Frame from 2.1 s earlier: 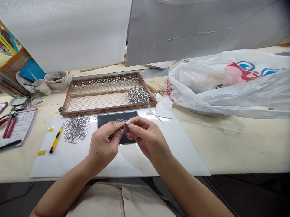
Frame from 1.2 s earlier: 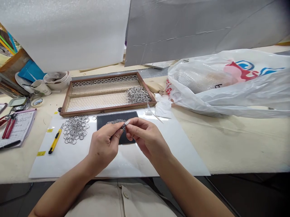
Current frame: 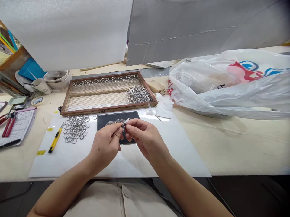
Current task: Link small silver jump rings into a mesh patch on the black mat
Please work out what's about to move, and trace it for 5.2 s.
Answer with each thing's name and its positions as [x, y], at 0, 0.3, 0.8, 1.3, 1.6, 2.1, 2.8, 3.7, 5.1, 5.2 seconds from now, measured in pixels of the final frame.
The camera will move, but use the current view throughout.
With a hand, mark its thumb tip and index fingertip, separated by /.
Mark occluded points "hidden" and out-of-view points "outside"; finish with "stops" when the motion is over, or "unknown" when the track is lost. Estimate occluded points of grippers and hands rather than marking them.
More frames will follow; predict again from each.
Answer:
black pencil with white tip: [124, 126] [123, 126] [123, 127] [124, 128] [124, 127] [124, 127] [124, 126] [125, 128] [128, 132] [128, 132]
left hand: [122, 129]/[127, 135] [122, 130]/[128, 137] [120, 131]/[126, 124] [120, 131]/[127, 124] [120, 131]/[127, 124] [120, 132]/[126, 124] [119, 131]/[124, 123] [122, 133]/[128, 126] [124, 137]/[130, 131] [123, 137]/[130, 131]
right hand: [125, 126]/[126, 126] [125, 126]/[126, 127] [125, 127]/[126, 127] [127, 127]/[129, 129] [126, 127]/[129, 129] [127, 128]/[129, 129] [128, 127]/[129, 128] [130, 130]/[131, 130] [131, 131]/[131, 133] [130, 131]/[131, 133]

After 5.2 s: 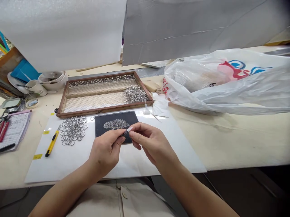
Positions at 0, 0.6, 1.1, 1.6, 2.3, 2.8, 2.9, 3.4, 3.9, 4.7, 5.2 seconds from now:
black pencil with white tip: [126, 133] [123, 131] [121, 131] [122, 131] [121, 131] [120, 130] [121, 130] [121, 130] [120, 129] [119, 130] [119, 131]
left hand: [122, 137]/[128, 131] [119, 138]/[125, 132] [118, 136]/[125, 134] [117, 136]/[122, 131] [117, 136]/[123, 140] [117, 137]/[122, 135] [117, 137]/[122, 134] [117, 136]/[122, 134] [116, 134]/[118, 133] [118, 133]/[120, 139] [117, 134]/[119, 138]
right hand: [128, 131]/[129, 133] [125, 133]/[129, 134] [123, 132]/[128, 134] [125, 130]/[125, 132] [124, 132]/[127, 133] [125, 130]/[124, 132] [125, 130]/[124, 132] [123, 131]/[126, 132] [125, 129]/[123, 129] [121, 130]/[123, 134] [121, 130]/[121, 132]

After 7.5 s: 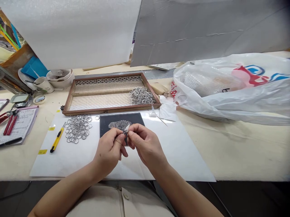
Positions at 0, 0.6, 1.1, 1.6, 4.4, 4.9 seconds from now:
white plastic bag with red and blue logo: [231, 87] [231, 87] [231, 87] [231, 87] [232, 80] [209, 80]
right hand: [128, 131]/[128, 134] [127, 131]/[127, 134] [128, 133]/[130, 136] [128, 134]/[130, 136] [205, 96]/[210, 91] [183, 96]/[183, 90]

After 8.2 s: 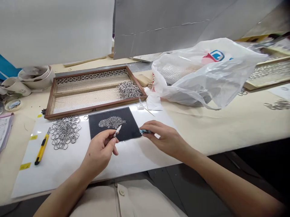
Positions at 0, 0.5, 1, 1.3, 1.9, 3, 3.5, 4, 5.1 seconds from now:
black pencil with white tip: [115, 135] [119, 133] [164, 142] [171, 140] [145, 136] [175, 148] [224, 210] outside outside
small blue pencil sharpener: [144, 131] [141, 140] [141, 140] [141, 141] [132, 139] [124, 148] [165, 204] [186, 206] [198, 208]
left hand: [116, 138]/[119, 135] [122, 138]/[124, 133] [140, 135]/[140, 123] [138, 141]/[139, 140] [138, 144]/[131, 133] [127, 152]/[123, 143] [167, 210]/[162, 195] [189, 213]/[184, 199] [192, 210]/[198, 202]
right hand: [146, 133]/[141, 131] [153, 138]/[152, 143] [157, 132]/[153, 131] [166, 129]/[161, 129] [133, 142]/[131, 135] [162, 146]/[153, 144] [205, 200]/[201, 205] [222, 216]/outside [221, 209]/outside

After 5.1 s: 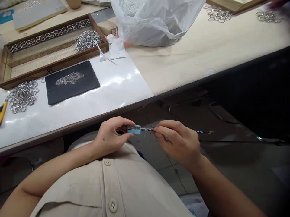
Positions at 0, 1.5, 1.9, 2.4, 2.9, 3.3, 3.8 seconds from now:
black pencil with white tip: [172, 131] [167, 134] [167, 134] stops
small blue pencil sharpener: [134, 129] [134, 133] stops
left hand: [132, 133]/[136, 126] [130, 136]/[136, 131] stops
right hand: [156, 128]/[154, 131] [152, 134]/[150, 133] [152, 135]/[149, 132] [153, 134]/[147, 130] [154, 133]/[152, 135] [154, 135]/[151, 136] [152, 136]/[150, 135]

